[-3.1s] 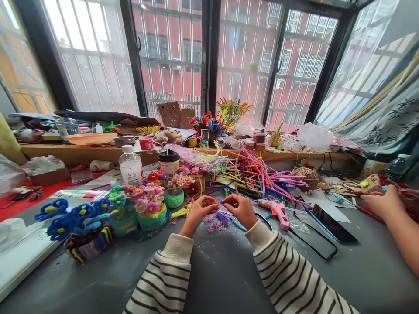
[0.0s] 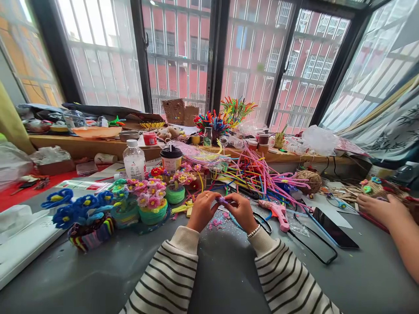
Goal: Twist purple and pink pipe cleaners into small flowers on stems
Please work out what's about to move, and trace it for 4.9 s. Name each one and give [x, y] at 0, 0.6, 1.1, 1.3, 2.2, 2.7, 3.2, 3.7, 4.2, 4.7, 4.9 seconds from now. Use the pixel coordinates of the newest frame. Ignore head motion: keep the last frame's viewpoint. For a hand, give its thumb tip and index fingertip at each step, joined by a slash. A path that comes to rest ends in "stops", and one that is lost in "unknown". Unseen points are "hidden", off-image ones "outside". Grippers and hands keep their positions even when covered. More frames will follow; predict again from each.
purple pipe cleaner flower: [221, 201] [217, 197] [210, 189] [217, 197] [223, 208] [227, 209] [218, 199] stops
left hand: [221, 203]/[221, 199] [219, 199]/[218, 197] [213, 187]/[214, 189] [222, 198]/[221, 202] [227, 212]/[224, 219] [228, 213]/[226, 221] [221, 200]/[220, 203] [222, 202]/[222, 202] [222, 202]/[220, 204] [223, 205]/[224, 207] [221, 202]/[222, 204]
right hand: [223, 203]/[222, 202] [231, 202]/[228, 200] [230, 194]/[225, 198] [224, 194]/[224, 194] [225, 201]/[226, 203] [229, 195]/[228, 201] [230, 194]/[228, 205] [226, 198]/[224, 199] stops

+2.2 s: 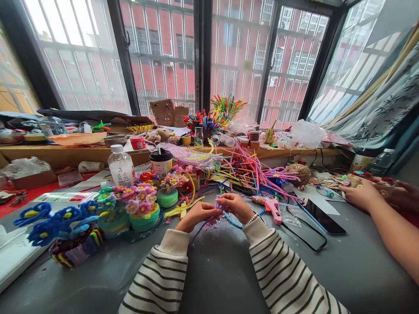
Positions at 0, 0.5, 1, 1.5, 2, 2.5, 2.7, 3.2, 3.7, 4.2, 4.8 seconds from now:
purple pipe cleaner flower: [217, 208] [221, 208] [211, 199] [211, 201] [210, 200] [211, 202] [209, 200] [212, 201] [210, 197] [209, 201] [206, 199]
left hand: [220, 211]/[218, 218] [221, 212]/[220, 220] [214, 200]/[213, 203] [215, 201]/[215, 202] [215, 201]/[214, 204] [217, 204]/[218, 206] [214, 202]/[215, 203] [218, 205]/[216, 209] [214, 199]/[213, 205] [214, 201]/[213, 203] [211, 198]/[210, 200]
right hand: [218, 201]/[219, 202] [221, 194]/[221, 200] [222, 193]/[221, 204] [219, 197]/[217, 199] [221, 197]/[219, 198] [217, 197]/[216, 201] [220, 197]/[216, 198] [216, 194]/[216, 200] [217, 201]/[217, 202] [218, 196]/[217, 204] [219, 198]/[217, 203]

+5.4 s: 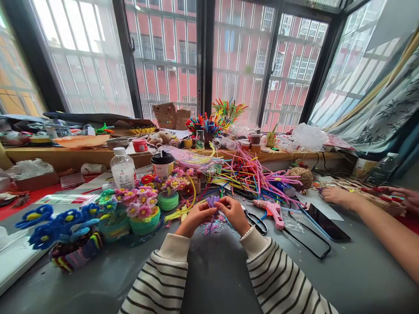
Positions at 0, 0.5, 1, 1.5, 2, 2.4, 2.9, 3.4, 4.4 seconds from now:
purple pipe cleaner flower: [213, 206] [208, 203] [209, 204] [211, 204] [218, 202] [222, 199] [213, 207] [213, 207] [222, 201]
left hand: [218, 210]/[219, 207] [214, 203]/[212, 204] [215, 205]/[213, 209] [214, 204]/[208, 208] [211, 202]/[211, 205] [217, 207]/[217, 212] [216, 208]/[213, 210] [215, 206]/[210, 207] [214, 205]/[211, 205]
right hand: [217, 203]/[218, 206] [219, 201]/[221, 206] [214, 211]/[215, 214] [213, 210]/[214, 215] [219, 203]/[220, 208] [224, 198]/[224, 203] [215, 211]/[218, 216] [215, 211]/[218, 216] [223, 201]/[224, 206]

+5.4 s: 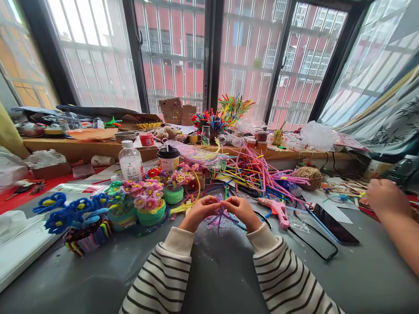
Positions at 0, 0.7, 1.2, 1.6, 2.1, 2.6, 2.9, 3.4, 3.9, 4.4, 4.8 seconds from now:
purple pipe cleaner flower: [221, 206] [221, 205] [216, 204] [216, 210] [217, 205] [220, 199] [219, 201] [224, 197] [225, 199] [225, 198] [221, 204]
left hand: [221, 205]/[219, 203] [226, 209]/[218, 200] [220, 203]/[215, 197] [225, 212]/[223, 212] [222, 205]/[217, 204] [219, 200]/[217, 194] [218, 200]/[213, 191] [219, 201]/[214, 193] [222, 205]/[217, 196] [213, 194]/[213, 196] [219, 202]/[217, 200]
right hand: [222, 204]/[223, 208] [224, 199]/[225, 203] [228, 198]/[228, 199] [220, 206]/[224, 207] [227, 198]/[228, 201] [225, 199]/[228, 203] [223, 203]/[223, 205] [227, 198]/[227, 202] [230, 196]/[230, 200] [228, 197]/[228, 202] [222, 203]/[223, 208]

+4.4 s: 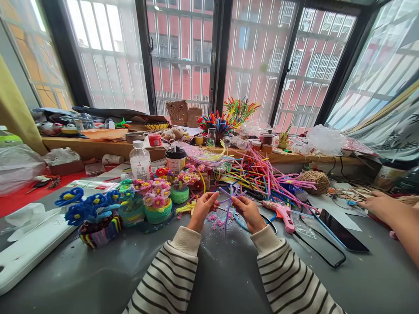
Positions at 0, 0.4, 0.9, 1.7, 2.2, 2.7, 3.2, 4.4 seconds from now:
purple pipe cleaner flower: [230, 199] [226, 205] [229, 206] [226, 207] [224, 209] [221, 207] stops
left hand: [219, 194]/[219, 197] [224, 202]/[223, 200] [217, 194]/[221, 197] [224, 205]/[222, 201] [224, 208]/[221, 203] [221, 203]/[213, 197] stops
right hand: [233, 199]/[233, 203] [228, 204]/[229, 209] [230, 205]/[231, 209] [226, 208]/[227, 213] [227, 209]/[227, 211] [224, 213]/[225, 215] [229, 207]/[227, 207] [227, 206]/[225, 204]

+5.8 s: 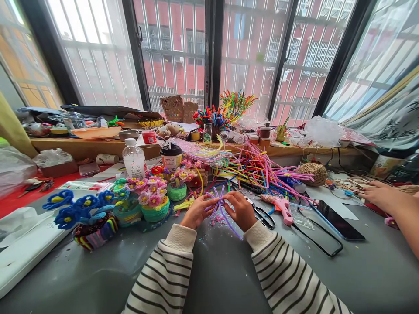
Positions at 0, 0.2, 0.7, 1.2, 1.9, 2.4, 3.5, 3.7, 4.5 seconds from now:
left hand: [219, 200]/[213, 197] [219, 200]/[212, 197] [222, 200]/[210, 193] [220, 198]/[209, 193] [220, 199]/[210, 193] [222, 200]/[213, 193] [219, 197]/[209, 191] [218, 194]/[210, 189] [216, 194]/[217, 196]
right hand: [226, 204]/[222, 200] [224, 203]/[220, 201] [224, 203]/[225, 206] [228, 203]/[225, 197] [223, 207]/[221, 206] [226, 204]/[225, 209] [224, 201]/[226, 209] [226, 200]/[226, 204] [223, 199]/[223, 200]

